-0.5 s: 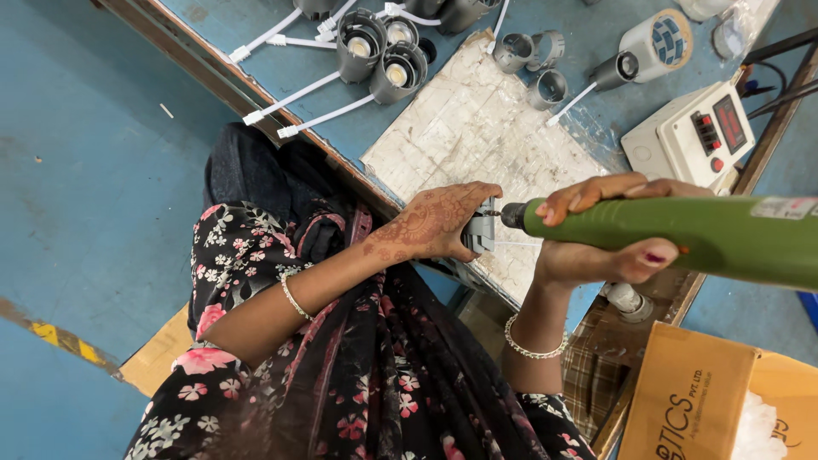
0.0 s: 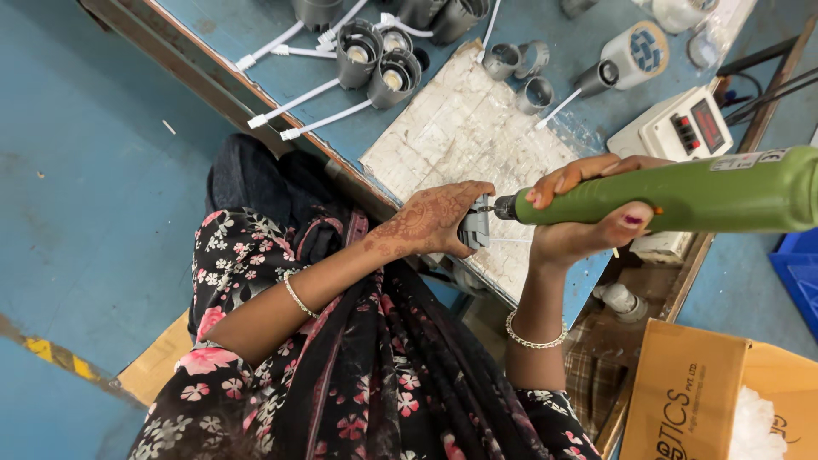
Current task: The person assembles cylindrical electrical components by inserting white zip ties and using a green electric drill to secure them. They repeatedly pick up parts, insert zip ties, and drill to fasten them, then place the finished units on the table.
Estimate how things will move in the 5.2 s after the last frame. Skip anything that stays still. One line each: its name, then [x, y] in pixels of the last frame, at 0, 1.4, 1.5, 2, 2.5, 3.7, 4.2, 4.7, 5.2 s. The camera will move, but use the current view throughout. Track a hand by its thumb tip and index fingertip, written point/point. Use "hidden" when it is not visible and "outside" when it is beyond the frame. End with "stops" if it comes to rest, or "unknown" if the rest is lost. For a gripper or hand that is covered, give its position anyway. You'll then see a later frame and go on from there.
green electric screwdriver: [658, 198] [760, 235] stops
grey cylindrical lamp housing with white wire: [476, 224] [497, 213] [482, 211] [473, 209] [475, 209] [472, 210] [474, 209] [468, 214] [468, 214]
left hand: [468, 252]/[490, 189] [483, 250]/[510, 178] [474, 241]/[501, 177] [471, 247]/[491, 178] [468, 246]/[492, 178] [463, 235]/[494, 179] [472, 228]/[496, 180] [471, 198]/[491, 184] [477, 195]/[492, 182]
right hand: [646, 223]/[613, 169] [537, 191]/[531, 180] [556, 183]/[557, 174] [548, 181]/[550, 179] [496, 209]/[500, 202] [493, 203]/[496, 198] [511, 210]/[520, 201] [453, 219]/[481, 215] [482, 218]/[492, 217]

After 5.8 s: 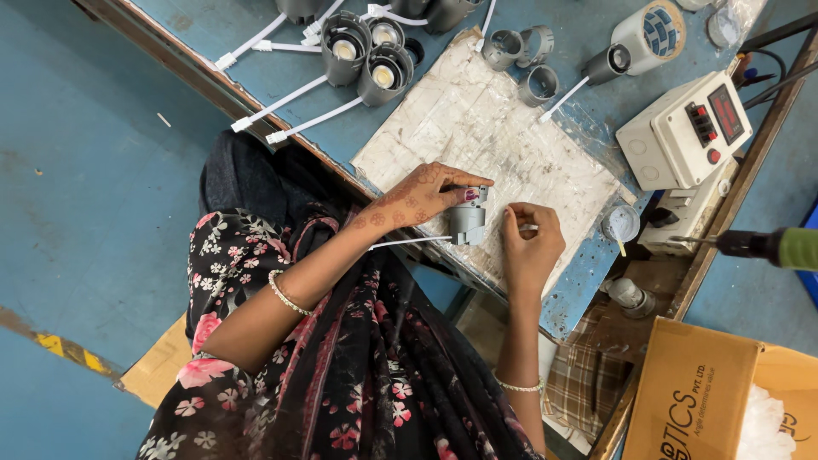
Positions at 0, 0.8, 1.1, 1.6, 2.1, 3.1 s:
green electric screwdriver: [780, 247] [780, 247] [780, 247] [780, 247] [780, 247] [658, 206]
left hand: [471, 199]/[492, 184] [475, 199]/[490, 186] [475, 200]/[490, 186] [480, 201]/[495, 187] [466, 263]/[491, 173] [473, 255]/[494, 179]
right hand: [509, 209]/[512, 207] [475, 211]/[479, 206] [471, 220]/[473, 208] [744, 286]/[787, 276] outside [707, 266]/[654, 173]

